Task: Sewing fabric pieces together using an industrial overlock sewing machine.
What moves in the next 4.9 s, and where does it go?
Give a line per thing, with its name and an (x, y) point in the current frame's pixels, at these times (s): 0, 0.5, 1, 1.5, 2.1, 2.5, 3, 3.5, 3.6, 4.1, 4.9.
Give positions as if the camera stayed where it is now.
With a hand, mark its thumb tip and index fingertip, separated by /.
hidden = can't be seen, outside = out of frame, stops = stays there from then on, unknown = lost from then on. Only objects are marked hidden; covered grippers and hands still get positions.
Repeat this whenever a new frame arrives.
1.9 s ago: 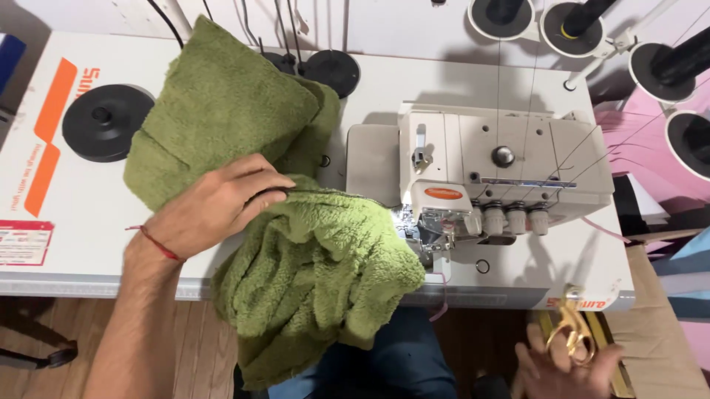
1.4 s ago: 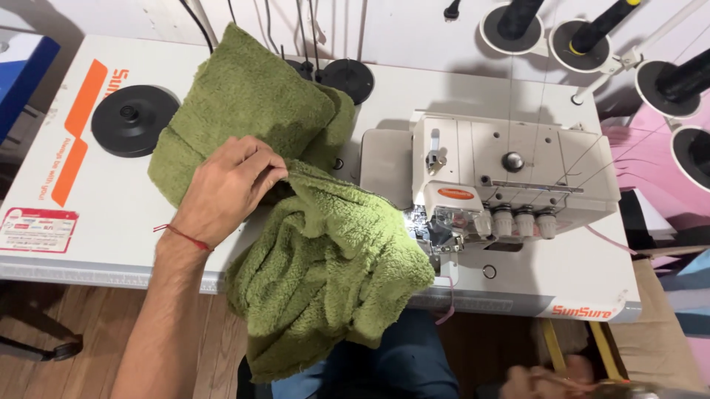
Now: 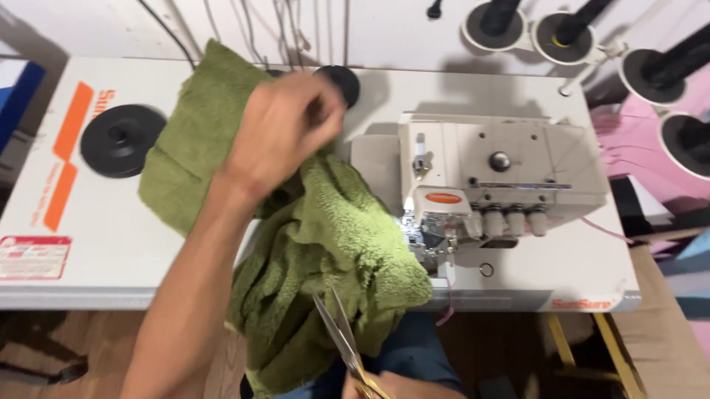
gold-handled scissors: (394, 315) (471, 332) (431, 296) (421, 278) (633, 328) (600, 248) (568, 247) stops
green fleece garment: (327, 260) (324, 245) (315, 233) (315, 230) (304, 275) (303, 300) (300, 305) (293, 305) (289, 306) (279, 320) (247, 276)
left hand: (334, 116)/(331, 113) (412, 248)/(383, 233) (388, 251)/(388, 221) (390, 260)/(387, 225) (334, 308)/(321, 273) (277, 324)/(267, 289) (277, 327)/(268, 298) (278, 333)/(269, 303) (271, 331)/(264, 301) (231, 319)/(224, 286) (140, 245)/(157, 217)

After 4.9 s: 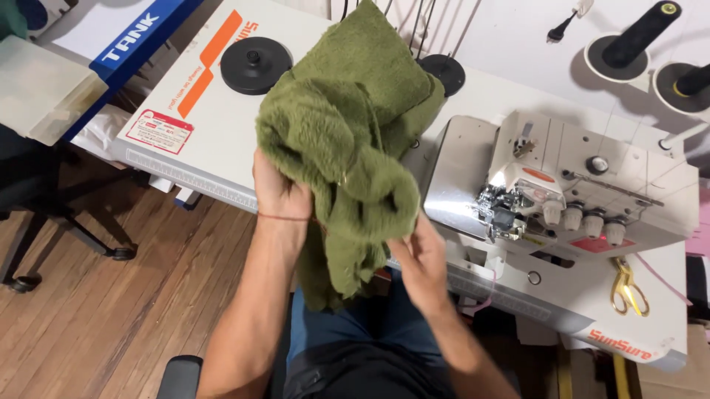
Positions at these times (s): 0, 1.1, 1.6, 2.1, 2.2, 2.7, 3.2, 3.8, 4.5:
green fleece garment: (344, 183) (386, 218) (388, 216) (386, 216) (385, 219) (379, 220) (398, 198) (413, 182) (410, 190)
left hand: (278, 124)/(298, 108) (430, 165)/(441, 149) (434, 217)/(439, 200) (443, 212)/(429, 202) (448, 215)/(438, 201) (442, 219)/(439, 201) (461, 208)/(467, 203) (454, 212)/(477, 196) (463, 214)/(481, 197)
right hand: (381, 236)/(384, 214) (436, 220)/(444, 207) (451, 225)/(452, 214) (449, 220)/(451, 212) (451, 221)/(453, 216) (455, 235)/(456, 231) (471, 236)/(486, 231) (481, 243)/(485, 213) (476, 245)/(485, 216)

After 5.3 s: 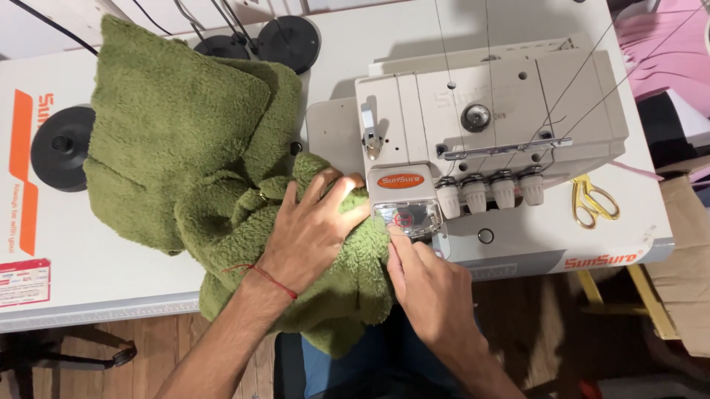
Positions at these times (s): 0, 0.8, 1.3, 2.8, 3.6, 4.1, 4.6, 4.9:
green fleece garment: (294, 249) (290, 248) (283, 241) (283, 240) (277, 240) (279, 231) stops
left hand: (333, 219)/(365, 202) (344, 225)/(367, 205) (369, 265)/(374, 237) (381, 255)/(380, 232) (384, 248)/(379, 226) (385, 242)/(378, 218) (387, 234)/(376, 208) (392, 235)/(354, 209)
right hand: (389, 254)/(389, 227) (386, 264)/(391, 234) (383, 277)/(389, 253) (380, 303)/(374, 292) (393, 299)/(383, 296) (392, 300)/(383, 297) (395, 294)/(395, 299) (396, 291)/(399, 298)

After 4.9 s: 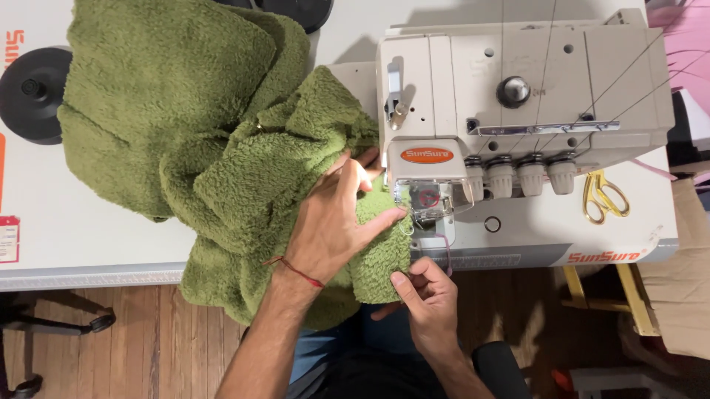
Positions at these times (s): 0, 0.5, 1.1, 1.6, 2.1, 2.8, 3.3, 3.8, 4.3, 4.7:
green fleece garment: (277, 197) (280, 188) (275, 180) (277, 182) (277, 175) (275, 177) (274, 179) (272, 178) (275, 175) (273, 169)
left hand: (401, 215)/(362, 184) (401, 213)/(365, 175) (392, 222)/(365, 184) (398, 215)/(370, 158) (398, 212)/(376, 131) (402, 213)/(382, 135) (396, 210)/(377, 129) (393, 207)/(375, 123) (396, 208)/(374, 120) (402, 219)/(374, 102)
right hand: (397, 275)/(400, 281) (396, 269)/(397, 273) (398, 267)/(399, 265) (400, 269)/(400, 263) (398, 262)/(412, 250) (399, 262)/(412, 253) (398, 257)/(413, 248) (400, 256)/(413, 248) (400, 253)/(414, 245) (397, 248)/(410, 236)

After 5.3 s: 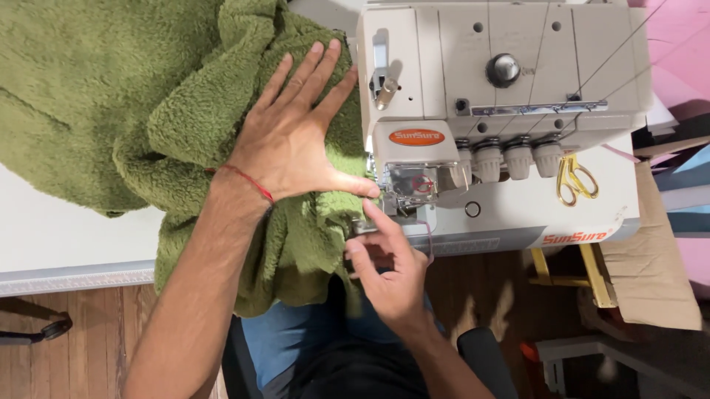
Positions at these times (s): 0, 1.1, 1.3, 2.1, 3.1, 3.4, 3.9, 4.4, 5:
gold-handled scissors: (571, 173) (571, 173) (571, 173) (570, 169) (391, 283) (302, 233) (377, 261) (609, 263) (653, 186)
green fleece garment: (250, 155) (243, 181) (233, 186) (192, 223) (170, 236) (167, 241) (179, 237) (190, 222) (55, 194)
left hand: (372, 200)/(351, 65) (315, 190)/(274, 66) (307, 203)/(267, 76) (241, 235)/(225, 131) (188, 226)/(200, 176) (190, 231)/(193, 178) (176, 231)/(175, 187) (147, 189)/(132, 143) outside
right hand: (357, 244)/(370, 206) (324, 288)/(332, 203) (404, 332)/(378, 270) (576, 196)/(587, 179) (414, 323)/(393, 313) (306, 283)/(280, 272) (361, 296)/(364, 287) (591, 284)/(571, 281) (622, 209)/(614, 205)

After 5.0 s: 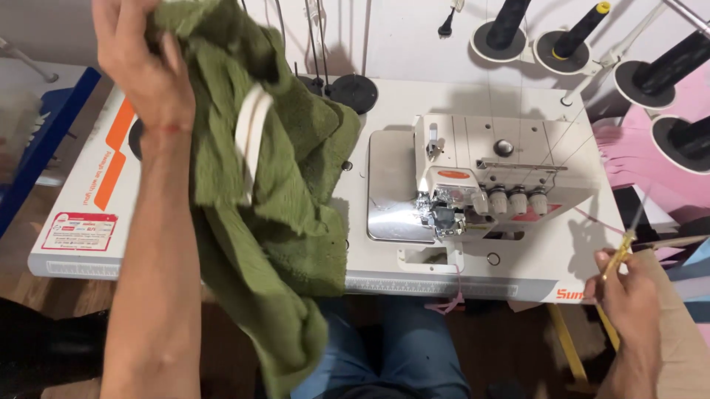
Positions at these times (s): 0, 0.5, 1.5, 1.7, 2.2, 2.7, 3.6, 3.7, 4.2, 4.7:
gold-handled scissors: (626, 242) (577, 226) (557, 223) stops
green fleece garment: (255, 177) (273, 179) (246, 171) stops
metal presser foot arm: (424, 206) (424, 206) (424, 206) (424, 206) (423, 212) (403, 197) (355, 170) stops
left hand: (161, 44)/(159, 19) (325, 165)/(317, 118) (406, 217)/(397, 197) (387, 192)/(386, 194) (442, 235)/(420, 213) (409, 214)/(400, 210) (422, 210)/(417, 204) (419, 217)/(412, 211) (407, 227)/(404, 222) (407, 248)/(404, 237)
right hand: (604, 256)/(601, 257) (568, 232)/(581, 236) (556, 240)/(564, 226) (530, 257)/(537, 237) (459, 181)/(458, 140) (427, 162)/(422, 138) (502, 258)/(513, 215) (498, 262)/(511, 223) (424, 227)/(426, 214) (409, 242)/(410, 234)

